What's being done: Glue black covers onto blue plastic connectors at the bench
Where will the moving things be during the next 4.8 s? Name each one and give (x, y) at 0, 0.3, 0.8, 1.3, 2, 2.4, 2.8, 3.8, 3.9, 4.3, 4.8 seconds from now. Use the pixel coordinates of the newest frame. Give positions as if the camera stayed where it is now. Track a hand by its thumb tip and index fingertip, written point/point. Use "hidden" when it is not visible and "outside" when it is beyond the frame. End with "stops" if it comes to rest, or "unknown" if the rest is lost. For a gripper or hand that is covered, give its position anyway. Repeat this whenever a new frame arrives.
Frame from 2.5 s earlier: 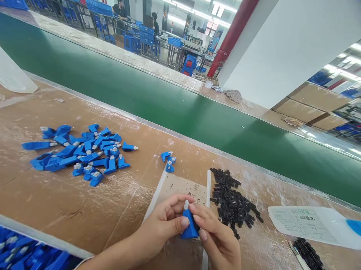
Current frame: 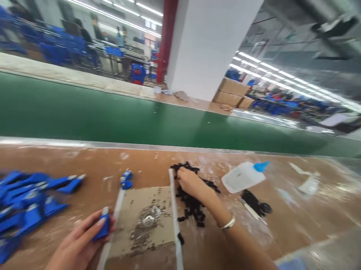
blue plastic connector: hidden (101, 233) (104, 230) (110, 237) (120, 248) (124, 242) (81, 216) (61, 211) stops
blue plastic connector: (126, 184) (126, 184) (126, 184) (126, 184) (126, 184) (126, 184) (126, 184) (127, 191) (126, 192) (126, 194) (135, 197)
small black cover: hidden hidden (148, 222) (144, 228) (141, 239) hidden hidden hidden hidden hidden hidden
right hand: (174, 180)/(175, 177) (177, 180)/(179, 179) (153, 225)/(142, 217) (148, 231)/(140, 221) (145, 247)/(142, 239) (139, 257)/(130, 242) (169, 188)/(164, 182) (165, 190)/(165, 196) (165, 192)/(165, 198) (174, 198)/(162, 202) (170, 197)/(168, 202)

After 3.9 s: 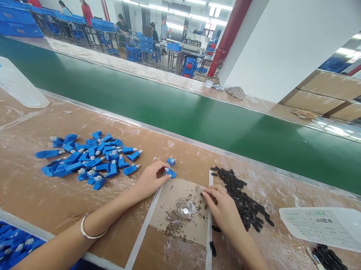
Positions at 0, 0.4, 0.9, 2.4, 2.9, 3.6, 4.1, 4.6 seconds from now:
blue plastic connector: (170, 173) (170, 175) (176, 182) (174, 210) (183, 223) (173, 200) (150, 161) (150, 161)
blue plastic connector: (171, 161) (171, 161) (171, 161) (171, 161) (171, 161) (171, 161) (172, 162) (171, 174)
small black cover: (202, 194) hidden hidden (194, 215) (191, 222) (178, 199) hidden hidden
left hand: (170, 174)/(170, 170) (166, 175)/(174, 170) (175, 186)/(179, 177) (177, 208)/(176, 200) (186, 220)/(182, 211) (173, 195)/(172, 191) (168, 168)/(170, 161) (171, 177)/(171, 175)
right hand: (206, 190)/(203, 195) (213, 200)/(200, 197) (208, 196)/(204, 200) (198, 219)/(195, 202) (194, 228)/(192, 223) (192, 217)/(187, 194) (212, 176)/(213, 177) (204, 193)/(202, 197)

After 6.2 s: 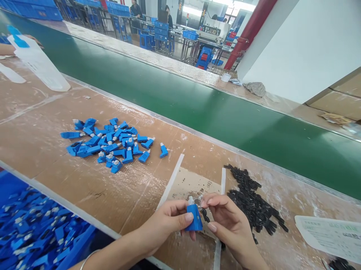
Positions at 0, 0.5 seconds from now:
right hand: (209, 222)/(209, 207) (202, 223)/(198, 223)

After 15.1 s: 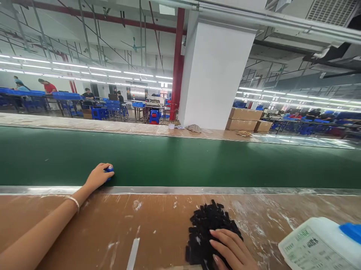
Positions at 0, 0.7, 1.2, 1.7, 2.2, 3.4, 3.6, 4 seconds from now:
blue plastic connector: (109, 170) (135, 220) (137, 225) (137, 224) outside outside outside hidden
left hand: (115, 169)/(113, 168) (138, 225)/(144, 219) (144, 229)/(147, 223) (141, 224)/(145, 216) outside outside outside unknown
right hand: (215, 254)/(207, 246) (218, 269)/outside outside outside outside outside outside outside

